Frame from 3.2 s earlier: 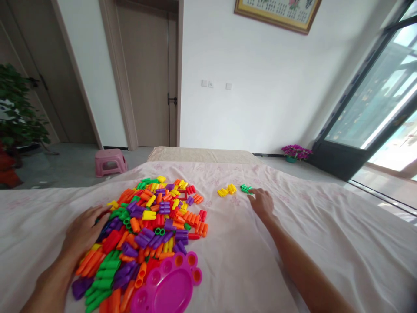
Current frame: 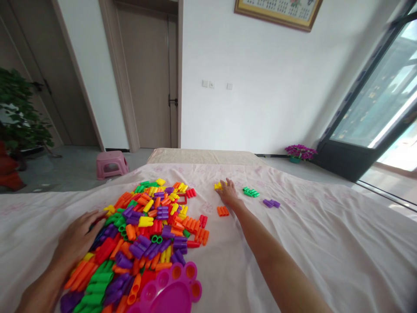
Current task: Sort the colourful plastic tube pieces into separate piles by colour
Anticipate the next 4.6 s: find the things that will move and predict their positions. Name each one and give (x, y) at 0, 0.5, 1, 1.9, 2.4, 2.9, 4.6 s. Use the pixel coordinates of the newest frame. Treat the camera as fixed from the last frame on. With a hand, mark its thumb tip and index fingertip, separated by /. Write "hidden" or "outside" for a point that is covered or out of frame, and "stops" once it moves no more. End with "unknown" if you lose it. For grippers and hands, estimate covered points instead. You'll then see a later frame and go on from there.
orange tube piece: (223, 211) (223, 211) (218, 205) stops
orange tube piece: (203, 237) (203, 237) (203, 237) (203, 237) (202, 233) (219, 212) hidden
orange tube piece: hidden hidden hidden (194, 224) (194, 224) (194, 224) (230, 204)
right hand: (218, 190)/(221, 182) (220, 201)/(218, 195) (208, 209)/(207, 202) (223, 208)/(219, 198) (200, 244)/(205, 228) (222, 215)/(217, 209) (230, 206)/(228, 199)

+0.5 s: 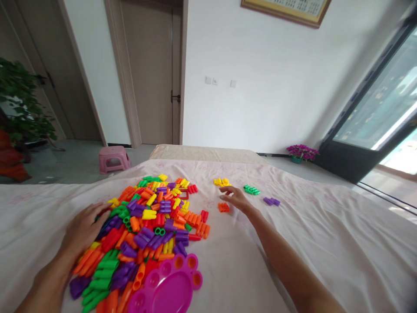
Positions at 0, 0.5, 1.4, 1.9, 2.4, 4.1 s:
orange tube piece: (223, 208) (218, 201) stops
orange tube piece: (204, 230) (204, 230) (204, 230) (202, 227) (220, 208) hidden
orange tube piece: hidden hidden (196, 219) (196, 219) (196, 219) (230, 200)
right hand: (221, 197)/(220, 191) (209, 204)/(208, 197) (224, 204)/(220, 194) (201, 238)/(206, 223) (223, 210)/(218, 205) (231, 203)/(229, 196)

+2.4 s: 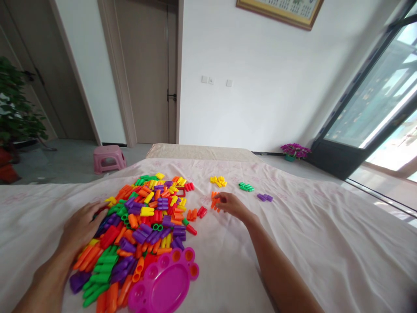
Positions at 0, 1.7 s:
orange tube piece: (192, 215) (226, 197)
right hand: (219, 206)/(214, 202) (226, 199)/(224, 193)

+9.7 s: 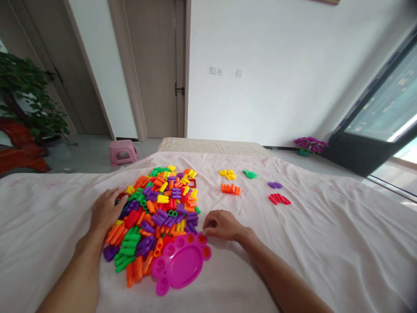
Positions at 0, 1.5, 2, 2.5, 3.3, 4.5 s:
pink paw-shaped palette: (182, 263) hidden hidden (91, 200) (92, 199) (98, 196)
orange tube piece: (190, 209) (194, 201) (232, 192) (227, 193) stops
purple tube piece: hidden hidden (180, 208) (180, 208) (180, 208) (181, 200)
right hand: (205, 232)/(206, 230) (195, 206)/(194, 195) (229, 194)/(231, 188) (226, 195)/(231, 192) (190, 213)/(188, 208) (193, 206)/(194, 197)

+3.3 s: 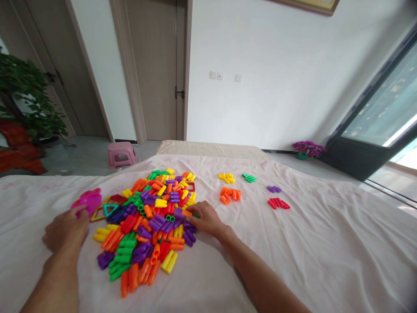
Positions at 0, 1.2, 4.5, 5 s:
orange tube piece: (187, 213) (190, 207) (217, 228) (217, 228)
purple tube piece: (179, 213) (179, 204) hidden hidden
green tube piece: (198, 219) (198, 219) (231, 184) (251, 179)
left hand: (94, 212)/(80, 211) (182, 207)/(183, 198) unknown
right hand: (188, 218)/(186, 213) (192, 211)/(193, 201) (230, 188)/(228, 185) (256, 183)/(253, 178)

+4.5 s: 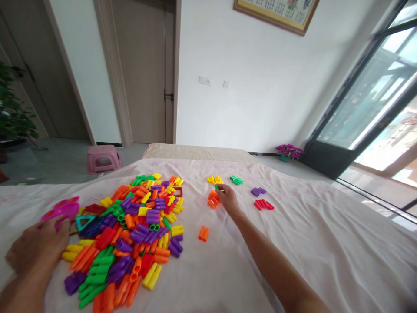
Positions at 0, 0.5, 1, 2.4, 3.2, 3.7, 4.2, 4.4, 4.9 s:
green tube piece: (218, 187) (237, 181) hidden (235, 182) stops
yellow tube piece: (178, 210) (178, 210) (178, 210) (182, 209) (199, 189) (220, 182) (217, 184) stops
right hand: (218, 192)/(215, 188) (243, 185)/(240, 181) (227, 183)/(223, 179) (185, 208)/(186, 208) (198, 188)/(197, 190) (223, 179)/(223, 181) (223, 181)/(221, 179) (195, 202)/(191, 199) (180, 235)/(178, 230)

